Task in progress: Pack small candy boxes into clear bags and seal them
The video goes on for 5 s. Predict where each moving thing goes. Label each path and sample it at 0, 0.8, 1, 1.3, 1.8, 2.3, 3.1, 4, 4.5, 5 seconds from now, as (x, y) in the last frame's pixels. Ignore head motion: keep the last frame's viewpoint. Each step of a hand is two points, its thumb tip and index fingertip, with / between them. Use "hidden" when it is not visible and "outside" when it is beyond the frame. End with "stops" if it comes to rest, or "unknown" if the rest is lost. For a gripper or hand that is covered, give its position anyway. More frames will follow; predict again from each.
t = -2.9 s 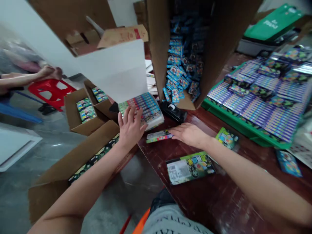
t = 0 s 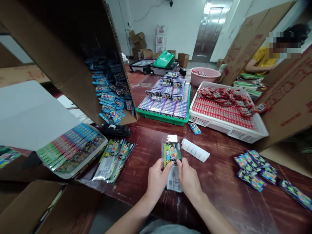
green printed clear candy bag: (172, 162) (167, 170) stops
bunch of purple candy boxes: (177, 98) (177, 98) (175, 95) (179, 94) (229, 143) (229, 148) stops
bunch of blue candy boxes: hidden hidden hidden hidden (141, 111) (211, 132) (212, 127) stops
blue candy box: hidden hidden hidden hidden hidden (210, 141) (220, 137) hidden hidden hidden
left hand: (172, 163)/(171, 163) (133, 105)/(129, 99) (133, 105)/(131, 103) (130, 108)/(127, 104) (149, 115)/(145, 112) (211, 146)/(213, 142) (222, 143)/(226, 137) (218, 120)/(216, 115) (219, 121)/(216, 116) (220, 129)/(216, 126)
right hand: (178, 162)/(177, 167) (178, 103)/(181, 91) (176, 101)/(177, 90) (180, 100)/(182, 91) (233, 151)/(232, 139) (229, 159)/(232, 145) (247, 203)/(249, 188) (232, 97)/(251, 92) (233, 101)/(241, 100) (237, 102)/(243, 101)

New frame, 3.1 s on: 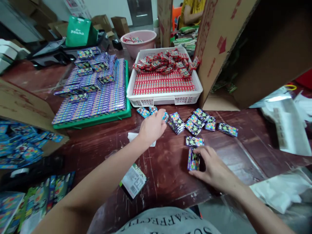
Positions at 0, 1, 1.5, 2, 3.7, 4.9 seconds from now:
bunch of red candy boxes: hidden hidden hidden (178, 75) (156, 118) (156, 118)
blue candy box: (164, 117) hidden hidden hidden (173, 154) (173, 154)
left hand: (163, 126)/(166, 117) (158, 100)/(155, 95) (159, 101)/(155, 96) (159, 111)/(156, 108) (154, 135)/(153, 117) (204, 173)/(221, 156)
right hand: (192, 172)/(193, 156) (167, 66)/(182, 54) (170, 70)/(177, 66) (173, 70)/(178, 67) unknown

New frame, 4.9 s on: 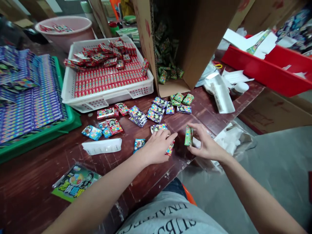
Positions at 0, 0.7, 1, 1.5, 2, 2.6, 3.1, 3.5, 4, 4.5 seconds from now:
green printed clear candy bag: (78, 183) (78, 183) (78, 183) (78, 183) (78, 183) (78, 183) (81, 200) (110, 192) (116, 188) (120, 180)
blue candy box: (139, 145) (139, 145) (139, 145) (139, 145) (139, 145) (142, 155) (144, 160) (146, 157) (148, 172) hidden
purple candy box: (153, 149) (153, 149) hidden hidden hidden (152, 155) (151, 161) (154, 159) (150, 162) (147, 165)
red candy box: (169, 148) (180, 145) (173, 149) (173, 149) (173, 150) (162, 156) hidden hidden hidden (156, 162)
green candy box: (188, 136) (190, 139) (189, 140) (190, 140) (183, 148) (177, 149) (172, 149) (173, 148) (163, 153) (163, 154)
left hand: (168, 153)/(177, 133) (181, 156)/(182, 135) (176, 160)/(178, 143) (173, 158)/(175, 145) (176, 159)/(174, 138) (141, 167)/(140, 145) (90, 220)/(107, 181) (127, 200)/(119, 172) (133, 195)/(128, 166) (137, 189)/(129, 162)
right hand: (189, 146)/(188, 125) (195, 152)/(191, 134) (190, 151)/(186, 130) (189, 128)/(189, 135) (183, 160)/(177, 134) (158, 172)/(151, 145) (145, 172)/(137, 151) (151, 167)/(144, 153) (149, 185)/(136, 163) (153, 174)/(142, 160)

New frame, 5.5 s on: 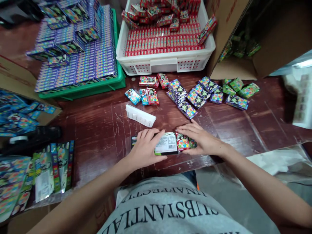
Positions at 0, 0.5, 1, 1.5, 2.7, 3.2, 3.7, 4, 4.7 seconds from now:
green printed clear candy bag: (157, 144) (157, 140) (160, 141) (159, 139) (151, 152) (152, 153) (148, 147) stops
white sticker strip: (140, 116) (140, 116) (140, 116) (140, 116) (140, 116) (140, 116) (140, 112) (145, 106) (150, 111)
green candy box: (193, 142) (187, 141) (185, 138) (183, 137) hidden hidden hidden hidden hidden
left hand: (165, 158)/(165, 132) (164, 153)/(164, 129) (167, 154)/(168, 130) (165, 152)/(163, 126) (140, 130)/(142, 126) (144, 133)/(145, 131) (134, 127)/(133, 117) (137, 102)/(136, 95) (140, 104)/(140, 104)
right hand: (185, 153)/(177, 131) (182, 157)/(175, 128) (189, 149)/(183, 127) (189, 150)/(182, 124) (162, 130)/(159, 123) (157, 129)/(157, 130) (151, 111)/(153, 111) (156, 97)/(155, 94) (158, 101)/(162, 102)

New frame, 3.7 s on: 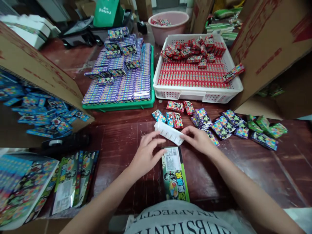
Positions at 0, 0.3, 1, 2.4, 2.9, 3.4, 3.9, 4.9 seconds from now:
green printed clear candy bag: (175, 174) (175, 174) (175, 174) (174, 174) (173, 181) (166, 174) (184, 173) (176, 187)
white sticker strip: (169, 133) (179, 132) (181, 136) (178, 137) (180, 138) (182, 140) (185, 138) (182, 140)
left hand: (166, 149)/(166, 139) (176, 128)/(173, 121) (176, 129)/(173, 127) (164, 153)/(165, 148) (165, 158)/(167, 148) (161, 155)/(162, 142) (172, 179)/(169, 165) (167, 165)/(167, 156)
right hand: (181, 135)/(181, 135) (195, 127)/(191, 122) (194, 130)/(194, 129) (184, 146)/(182, 125) (175, 156)/(170, 132) (196, 159)/(206, 133) (197, 161)/(216, 141) (186, 171)/(198, 144)

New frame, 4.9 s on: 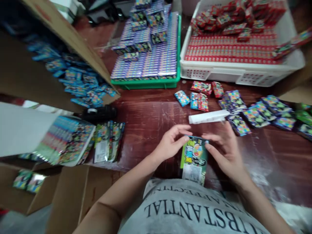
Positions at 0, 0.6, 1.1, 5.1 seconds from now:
left hand: (189, 139)/(189, 131) (195, 142)/(194, 140) (195, 146)/(196, 143) unknown
right hand: (208, 147)/(226, 122) (211, 141)/(223, 115) (205, 147)/(204, 144) unknown

